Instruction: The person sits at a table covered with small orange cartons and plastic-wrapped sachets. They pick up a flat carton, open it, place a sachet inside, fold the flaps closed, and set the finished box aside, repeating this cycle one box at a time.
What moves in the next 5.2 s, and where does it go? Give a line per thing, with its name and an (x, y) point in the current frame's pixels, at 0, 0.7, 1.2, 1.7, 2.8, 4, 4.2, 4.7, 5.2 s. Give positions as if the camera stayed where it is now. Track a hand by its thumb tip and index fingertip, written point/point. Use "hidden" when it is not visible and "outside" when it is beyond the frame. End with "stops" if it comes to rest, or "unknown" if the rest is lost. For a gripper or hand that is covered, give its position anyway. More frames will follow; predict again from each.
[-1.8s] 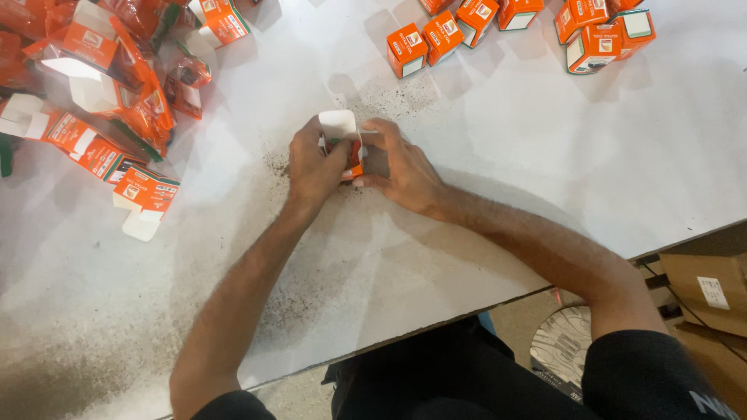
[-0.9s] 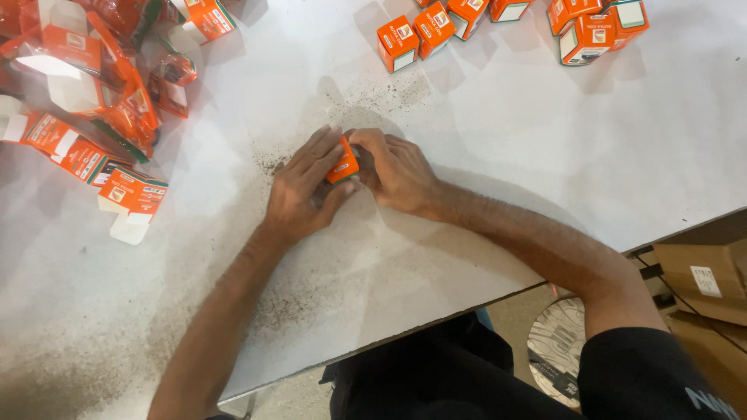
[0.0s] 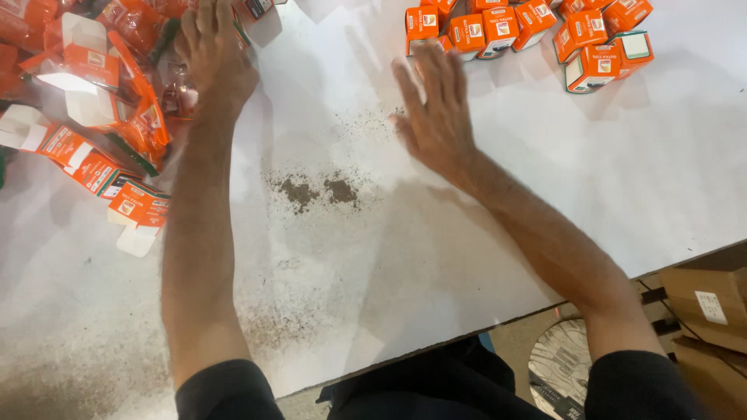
small orange carton: (254, 7) (344, 158) (356, 165) (336, 162) (348, 178) (401, 60) stops
small orange carton: (140, 207) (140, 207) (140, 207) (140, 207) (140, 207) (162, 199) (320, 182) (339, 168) (353, 169)
orange and green plastic sachet: (180, 91) (245, 108) (342, 174) (331, 156) hidden hidden hidden hidden hidden
orange and green plastic sachet: (142, 134) (142, 134) (142, 134) (142, 134) (142, 134) (142, 134) (142, 134) (215, 153) (346, 173)
left hand: (255, 41)/outside (249, 115)/(247, 101) (342, 181)/(342, 161) (340, 156)/(323, 133) (348, 190)/(349, 157) (195, 200)/(171, 173) (311, 205)/(328, 191) (220, 163)/(206, 150) (359, 190)/(341, 155)
right hand: (391, 115)/(403, 60) (354, 181)/(354, 137) (355, 191)/(353, 147) (353, 191)/(351, 143) (358, 187)/(360, 144) (354, 164)/(363, 100) (335, 220)/(327, 154) (346, 193)/(345, 148) (360, 196)/(353, 151)

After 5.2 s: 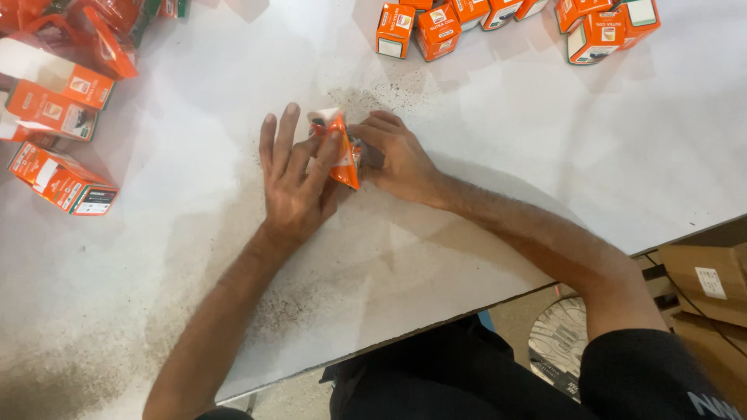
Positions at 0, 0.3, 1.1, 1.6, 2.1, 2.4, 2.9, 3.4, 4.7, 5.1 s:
small orange carton: (348, 149) (348, 149) (339, 151) (334, 153) (333, 154) (338, 155) (339, 157) outside outside outside
small orange carton: hidden hidden hidden hidden hidden hidden outside outside (335, 110) (346, 124)
orange and green plastic sachet: hidden hidden hidden hidden hidden hidden hidden hidden (233, 40) (337, 126)
left hand: (355, 171)/(335, 135) (347, 161)/(333, 136) (343, 170)/(336, 146) (324, 149)/(301, 130) (321, 139)/(320, 143) (333, 165)/(332, 144) (347, 181)/(332, 170) (307, 33)/outside (258, 51)/(245, 34) (341, 145)/(341, 120)
right hand: (356, 177)/(348, 131) (353, 173)/(345, 128) (346, 176)/(344, 129) (347, 174)/(344, 132) (346, 174)/(337, 147) (349, 171)/(346, 136) (345, 175)/(336, 133) (414, 32)/outside (341, 141)/(341, 93) (351, 156)/(344, 115)

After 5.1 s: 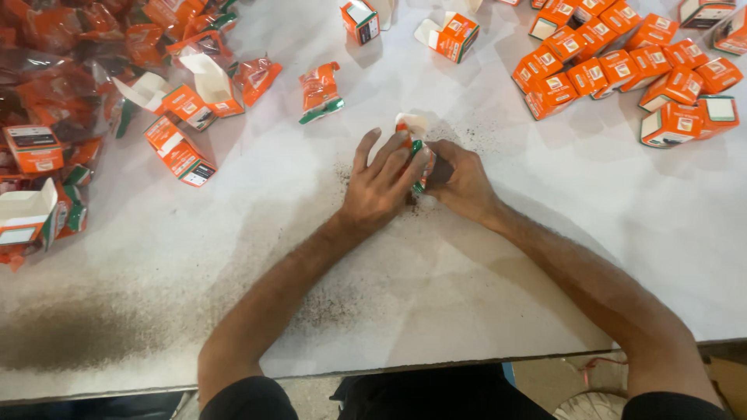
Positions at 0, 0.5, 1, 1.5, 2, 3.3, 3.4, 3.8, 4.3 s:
small orange carton: (423, 157) (416, 165) (400, 163) (403, 165) (407, 169) (495, 52) stops
small orange carton: (454, 36) (454, 36) (454, 36) (454, 36) (454, 36) (418, 139) (417, 142) (417, 150) (419, 150)
orange and green plastic sachet: (414, 157) (414, 161) (393, 161) hidden hidden hidden hidden hidden hidden
orange and green plastic sachet: (320, 91) (320, 91) (320, 91) (320, 91) (320, 91) (320, 91) (324, 93) (410, 160) (421, 152)
left hand: (412, 174)/(421, 153) (417, 164)/(412, 157) (399, 155)/(401, 146) (398, 160)/(399, 151) (400, 179)/(398, 166) (338, 86)/(310, 65) (330, 97)/(306, 92) (392, 159)/(400, 149) (412, 145)/(411, 140)
right hand: (416, 187)/(419, 150) (408, 190)/(410, 150) (410, 188)/(410, 152) (408, 187)/(409, 166) (409, 186)/(411, 160) (412, 161)/(422, 121) (410, 165)/(419, 124) (410, 177)/(413, 137) (408, 181)/(415, 143)

